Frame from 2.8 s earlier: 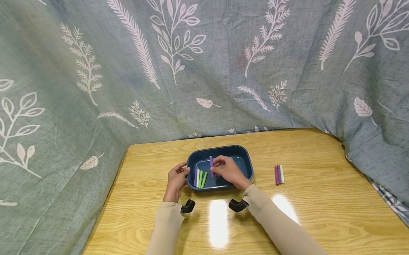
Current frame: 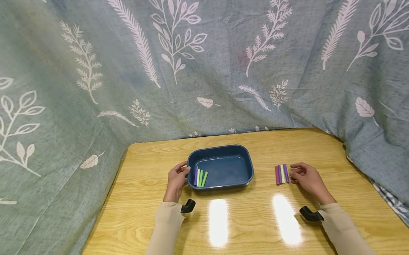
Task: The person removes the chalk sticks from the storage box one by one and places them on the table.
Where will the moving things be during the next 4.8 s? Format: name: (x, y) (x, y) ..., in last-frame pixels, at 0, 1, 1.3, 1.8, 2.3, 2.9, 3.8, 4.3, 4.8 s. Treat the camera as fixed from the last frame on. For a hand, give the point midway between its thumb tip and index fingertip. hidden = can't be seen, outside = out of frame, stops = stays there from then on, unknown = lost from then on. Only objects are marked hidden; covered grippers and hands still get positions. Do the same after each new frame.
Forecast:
right hand: (287, 170) (251, 158) (237, 159) (220, 163) (209, 167) (204, 169) (201, 176) stops

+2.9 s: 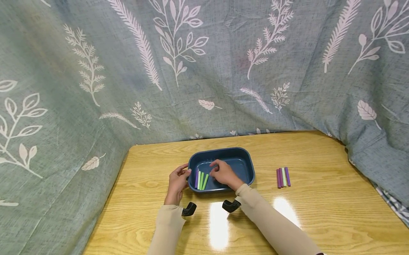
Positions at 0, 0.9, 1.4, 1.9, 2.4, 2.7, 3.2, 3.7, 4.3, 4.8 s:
bright green chalk stick: (205, 182) (205, 182) (204, 181) (206, 181) (216, 174) (230, 168) (262, 165) (281, 167) (294, 176) (290, 176)
right hand: (205, 171) (202, 178) (200, 177) (201, 175) (211, 164) (225, 158) (257, 155) (277, 159) (289, 167) (289, 168)

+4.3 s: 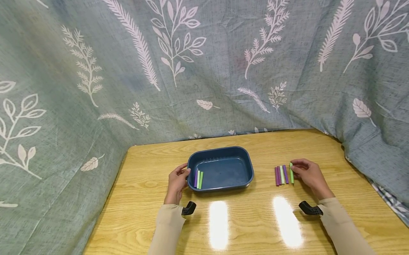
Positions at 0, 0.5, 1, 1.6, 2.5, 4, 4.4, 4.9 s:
right hand: (287, 165) (287, 166) (276, 160) (249, 161) (223, 162) (198, 173) (197, 175) (196, 178)

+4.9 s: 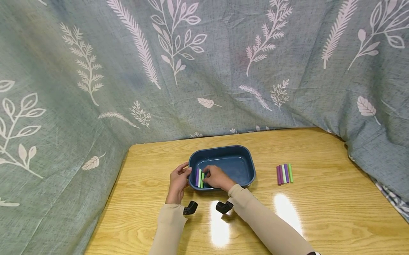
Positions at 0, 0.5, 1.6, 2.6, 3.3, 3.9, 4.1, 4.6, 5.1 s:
bright green chalk stick: (203, 180) (203, 180) (204, 179) (209, 168) (250, 157) (278, 163) (284, 165) (295, 170) (298, 173)
right hand: (197, 178) (197, 175) (198, 179) (203, 164) (246, 151) (274, 157) (280, 160) (290, 165) (294, 169)

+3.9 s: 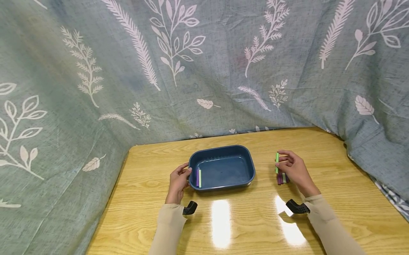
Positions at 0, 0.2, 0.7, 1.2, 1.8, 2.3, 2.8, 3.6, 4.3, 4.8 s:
bright green chalk stick: (277, 163) (283, 165) (294, 170) (297, 172) (292, 173) stops
right hand: (273, 157) (279, 160) (289, 165) (293, 168) (293, 166) (274, 159) (256, 157) (229, 160) (210, 165) (205, 167)

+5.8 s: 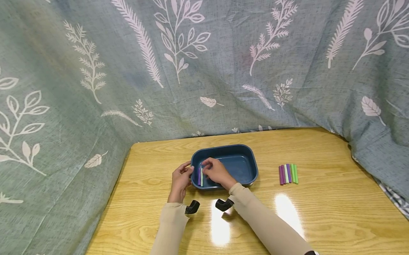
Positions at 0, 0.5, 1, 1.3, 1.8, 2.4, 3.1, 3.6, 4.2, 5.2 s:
pale mint chalk stick: (202, 177) (202, 177) (202, 177) (203, 179) (206, 179) (206, 172) (229, 160) (256, 157) (280, 162) (301, 170)
right hand: (197, 170) (196, 173) (195, 173) (196, 177) (198, 178) (199, 168) (224, 155) (252, 151) (276, 155) (296, 164)

